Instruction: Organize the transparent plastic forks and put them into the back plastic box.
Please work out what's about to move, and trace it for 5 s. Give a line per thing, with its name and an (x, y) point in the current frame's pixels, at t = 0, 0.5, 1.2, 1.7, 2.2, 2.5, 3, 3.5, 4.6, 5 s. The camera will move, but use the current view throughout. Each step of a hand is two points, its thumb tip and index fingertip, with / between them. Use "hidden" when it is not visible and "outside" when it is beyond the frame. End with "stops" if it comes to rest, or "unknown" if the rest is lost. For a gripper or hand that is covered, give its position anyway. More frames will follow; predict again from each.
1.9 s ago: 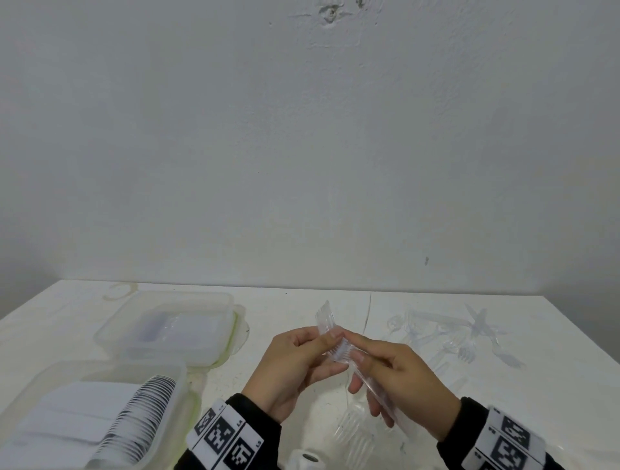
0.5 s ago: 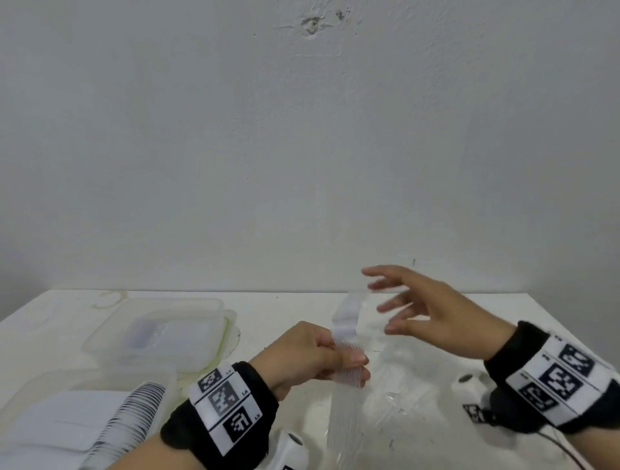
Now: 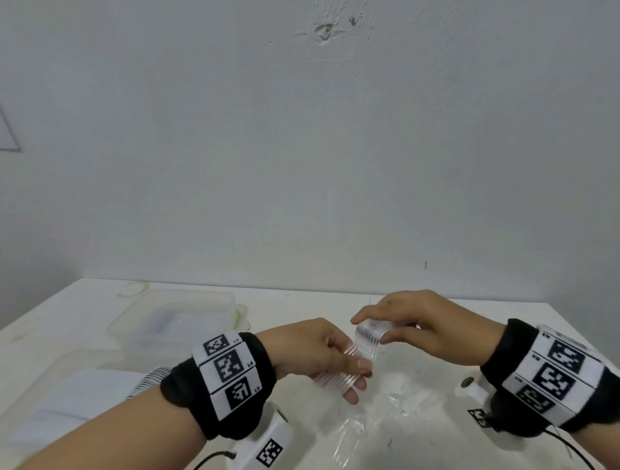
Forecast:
nested stack of clear plastic forks: (353, 360) (251, 278) (178, 296) (179, 305) (183, 305) (180, 306) hidden hidden (201, 305) (201, 305)
small bunch of clear plastic forks: hidden hidden hidden hidden hidden hidden hidden (370, 382) (332, 367) (331, 364)
left hand: (374, 367)/(371, 376) (220, 296)/(223, 274) (158, 301)/(168, 289) (166, 308)/(176, 294) (170, 304)/(177, 295) (169, 305)/(175, 295) (176, 306)/(182, 305) (357, 402)/(349, 376) (316, 378)/(330, 381) (326, 378)/(325, 379)
right hand: (376, 333)/(349, 309) (286, 272)/(272, 260) (204, 298)/(216, 287) (210, 304)/(215, 294) (214, 304)/(218, 292) (204, 302)/(212, 287) (328, 352)/(340, 360) (476, 469)/outside (415, 406)/(395, 383) (394, 388)/(397, 389)

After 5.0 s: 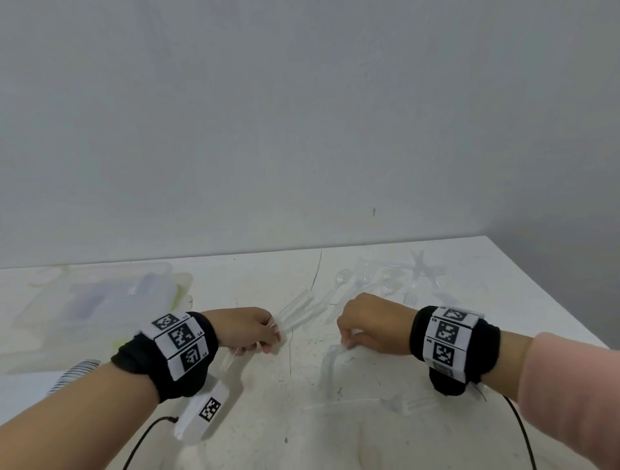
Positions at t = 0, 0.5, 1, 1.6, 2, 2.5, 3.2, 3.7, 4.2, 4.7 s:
small bunch of clear plastic forks: (278, 327) (346, 362) (359, 354) (313, 279) (332, 275) (358, 284) (347, 280) (336, 280) (311, 285) (302, 286)
fanned bunch of clear plastic forks: (344, 349) (448, 318) (512, 355) (449, 285) (433, 274) (442, 275) (457, 252) (438, 253) (367, 279) (367, 290)
left hand: (275, 341)/(273, 342) (361, 410)/(344, 379) (365, 368)/(348, 385) (322, 285)/(305, 286) (351, 292)/(327, 285) (380, 300)/(351, 291) (361, 275)/(358, 294) (351, 277)/(354, 290) (321, 276)/(325, 285) (314, 279)/(319, 289)
right hand: (343, 339)/(347, 340) (464, 328)/(465, 332) (509, 395)/(512, 373) (460, 303)/(467, 301) (444, 292)/(443, 294) (446, 296)/(448, 298) (467, 269)/(457, 271) (434, 271)/(432, 265) (378, 308)/(370, 295) (368, 297)/(378, 297)

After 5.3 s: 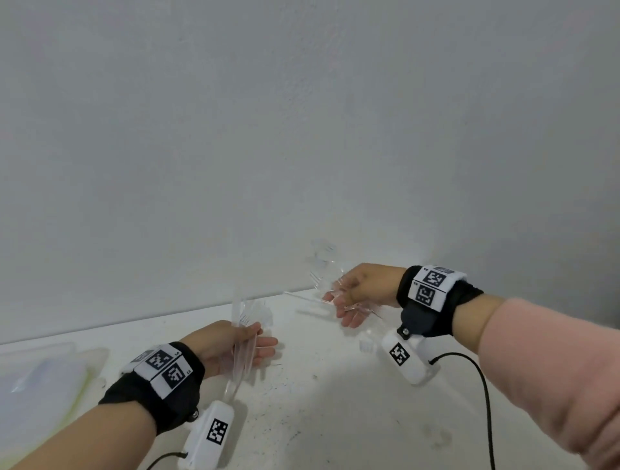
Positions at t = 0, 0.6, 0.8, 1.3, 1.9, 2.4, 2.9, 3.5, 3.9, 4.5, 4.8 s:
small bunch of clear plastic forks: (243, 341) (326, 328) (329, 325) (318, 325) (348, 322) (312, 310) (289, 320) (287, 315) (312, 287) (327, 305) (337, 308)
fanned bunch of clear plastic forks: (339, 289) (427, 298) (398, 295) (385, 302) (430, 301) (385, 287) (370, 291) (373, 300) (412, 323) (413, 324) (418, 328)
left hand: (260, 329)/(267, 339) (340, 320)/(341, 329) (343, 316)/(346, 324) (333, 320)/(338, 326) (361, 315)/(357, 320) (325, 308)/(324, 313) (303, 315)/(303, 320) (305, 311)/(310, 317) (323, 290)/(323, 296) (341, 313)/(332, 315) (353, 327)/(335, 321)
right hand: (336, 304)/(328, 303) (426, 304)/(420, 311) (386, 316)/(405, 313) (381, 324)/(397, 318) (411, 314)/(431, 322) (384, 301)/(392, 299) (364, 311)/(373, 304) (362, 323)/(371, 319) (398, 343)/(410, 344) (400, 349)/(413, 351) (403, 352)/(417, 353)

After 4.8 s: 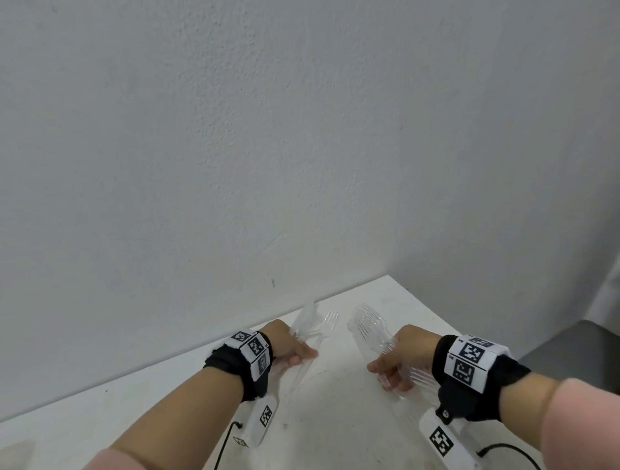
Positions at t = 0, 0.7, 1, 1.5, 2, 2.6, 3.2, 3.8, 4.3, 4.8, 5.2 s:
small bunch of clear plastic forks: (298, 339) (180, 438) outside outside outside outside outside outside outside outside outside
fanned bunch of clear plastic forks: (384, 349) (294, 367) (204, 444) (241, 415) outside (135, 450) (120, 466) outside outside outside outside
left hand: (319, 356)/(298, 355) (219, 419)/(222, 420) outside outside outside outside outside outside outside outside outside
right hand: (372, 378)/(385, 377) (249, 360)/(258, 362) (156, 426)/(168, 431) (206, 418)/(215, 421) outside outside outside outside outside outside outside

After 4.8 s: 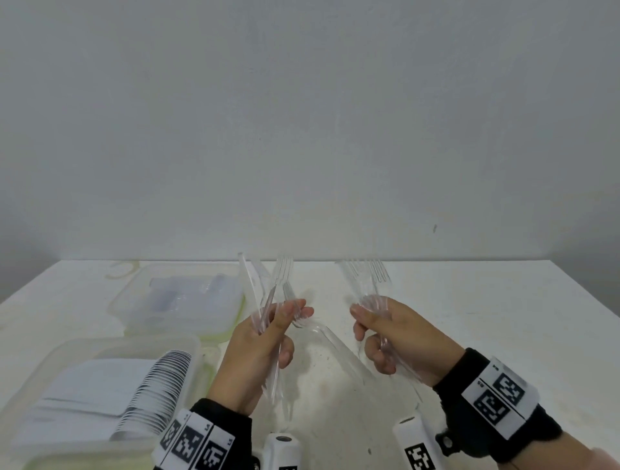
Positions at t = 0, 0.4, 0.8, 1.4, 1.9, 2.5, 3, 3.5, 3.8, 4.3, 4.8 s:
small bunch of clear plastic forks: (268, 323) (274, 323) (292, 342) (276, 333) (260, 329) (263, 324) (259, 324) (275, 331) (289, 335) (287, 302) (257, 303)
fanned bunch of clear plastic forks: (376, 312) (357, 327) (375, 284) (377, 290) (369, 299) (360, 313) (354, 320) (359, 276) (346, 265) (356, 272) (345, 298)
left hand: (289, 300)/(302, 300) (301, 301)/(313, 302) (325, 329)/(334, 342) (308, 320)/(323, 332) (288, 316)/(303, 316) (305, 317)/(307, 304) (300, 315)/(301, 301) (308, 325)/(318, 326) (318, 334)/(325, 333) (317, 303)/(321, 275) (293, 293)/(295, 276)
right hand: (348, 306)/(356, 321) (321, 348)/(328, 357) (336, 287)/(337, 293) (332, 302)/(340, 304) (329, 317)/(340, 317) (325, 340)/(332, 341) (318, 345)/(324, 338) (331, 279)/(324, 279) (311, 275)/(311, 275) (319, 280)/(332, 281) (311, 304)/(316, 317)

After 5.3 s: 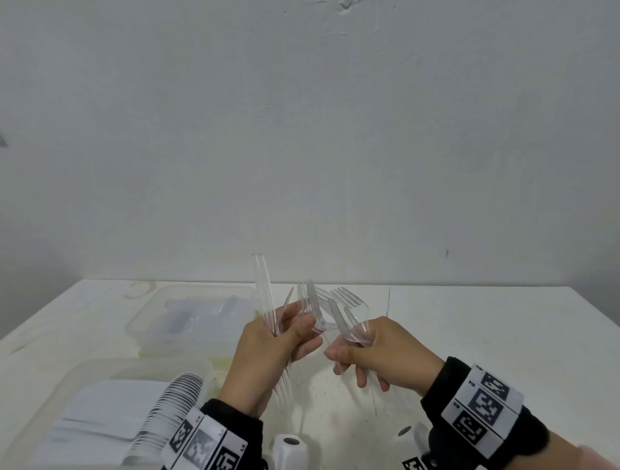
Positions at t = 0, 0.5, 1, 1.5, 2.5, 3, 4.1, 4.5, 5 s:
small bunch of clear plastic forks: (273, 326) (278, 330) (281, 332) (299, 347) (266, 327) (274, 332) (324, 373) (333, 380) (328, 330)
fanned bunch of clear plastic forks: (353, 334) (351, 340) (355, 344) (336, 304) (360, 316) (361, 341) (377, 298) (385, 311) (404, 322)
left hand: (311, 317)/(311, 302) (321, 322)/(322, 323) (317, 320)/(322, 315) (341, 342)/(345, 342) (314, 321)/(306, 307) (319, 329)/(319, 316) (363, 385)/(363, 394) (367, 394)/(368, 405) (308, 348)/(305, 312)
right hand: (325, 349)/(332, 360) (323, 358)/(331, 367) (337, 366)/(336, 371) (318, 325)/(320, 329) (336, 337)/(330, 332) (338, 363)/(336, 370) (357, 313)/(346, 304) (359, 331)/(368, 338) (374, 324)/(379, 329)

